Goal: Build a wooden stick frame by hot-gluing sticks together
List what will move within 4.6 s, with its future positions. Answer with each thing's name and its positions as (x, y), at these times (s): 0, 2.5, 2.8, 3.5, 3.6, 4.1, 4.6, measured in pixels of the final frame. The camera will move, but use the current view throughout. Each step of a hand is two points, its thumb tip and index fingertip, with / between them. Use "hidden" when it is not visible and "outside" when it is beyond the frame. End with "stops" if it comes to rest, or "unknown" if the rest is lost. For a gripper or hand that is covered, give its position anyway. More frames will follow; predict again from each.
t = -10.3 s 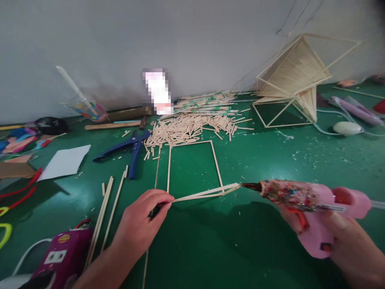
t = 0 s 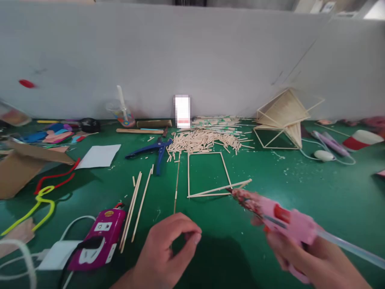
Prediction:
pink hot glue gun: (289, 225) hidden (160, 190) (156, 205) (159, 206) stops
square wooden stick frame: (209, 175) (209, 169) (206, 169) (203, 169) stops
right hand: (259, 229)/(251, 223) (211, 190)/(205, 192) (212, 190)/(206, 191) (214, 191)/(207, 191) stops

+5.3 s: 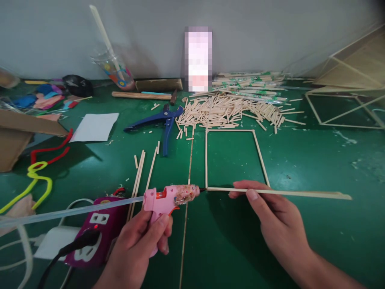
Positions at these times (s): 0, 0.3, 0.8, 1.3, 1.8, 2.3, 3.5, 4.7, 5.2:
pink hot glue gun: (164, 201) (164, 201) (164, 199) (163, 199) (165, 199) (164, 199) (174, 204) hidden (340, 165)
left hand: (167, 215)/(168, 233) (167, 215)/(168, 233) (170, 213)/(171, 228) (169, 214)/(172, 228) (169, 214)/(170, 236) (168, 215)/(169, 234) (168, 228)/(177, 235) (204, 198)/(209, 186) (208, 197)/(214, 178)
right hand: (246, 190)/(235, 190) (247, 191)/(235, 190) (248, 190)/(234, 190) (247, 190)/(234, 189) (247, 190)/(234, 188) (247, 191)/(237, 185) (271, 260)/(257, 251) unknown

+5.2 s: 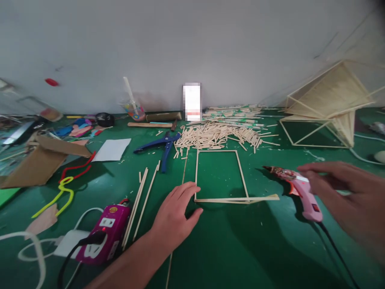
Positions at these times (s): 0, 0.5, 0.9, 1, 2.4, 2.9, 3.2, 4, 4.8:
right hand: (308, 174)/(301, 168) (271, 205)/(269, 190) (269, 200)/(267, 194) (268, 200)/(266, 194) (267, 197)/(269, 195) (264, 199)/(265, 191) (264, 200)/(266, 190) (264, 201)/(263, 188) (265, 202)/(265, 192)

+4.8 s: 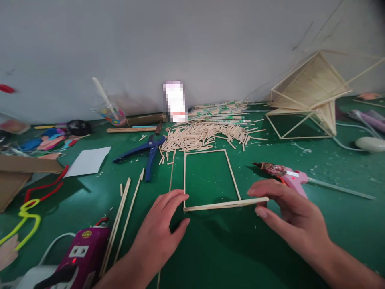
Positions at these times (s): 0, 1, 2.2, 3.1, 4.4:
square wooden stick frame: (210, 179) (209, 181) (214, 193) (215, 192) (214, 200)
short wooden stick: hidden hidden (176, 161) (170, 169) (170, 227)
left hand: (183, 216)/(189, 197) (173, 214)/(189, 191) (173, 191)/(171, 168) (178, 181)/(180, 171) (176, 237)/(185, 235)
right hand: (257, 207)/(255, 196) outside/(242, 278) (238, 277)/(224, 255) (243, 253)/(234, 230) (251, 214)/(251, 220)

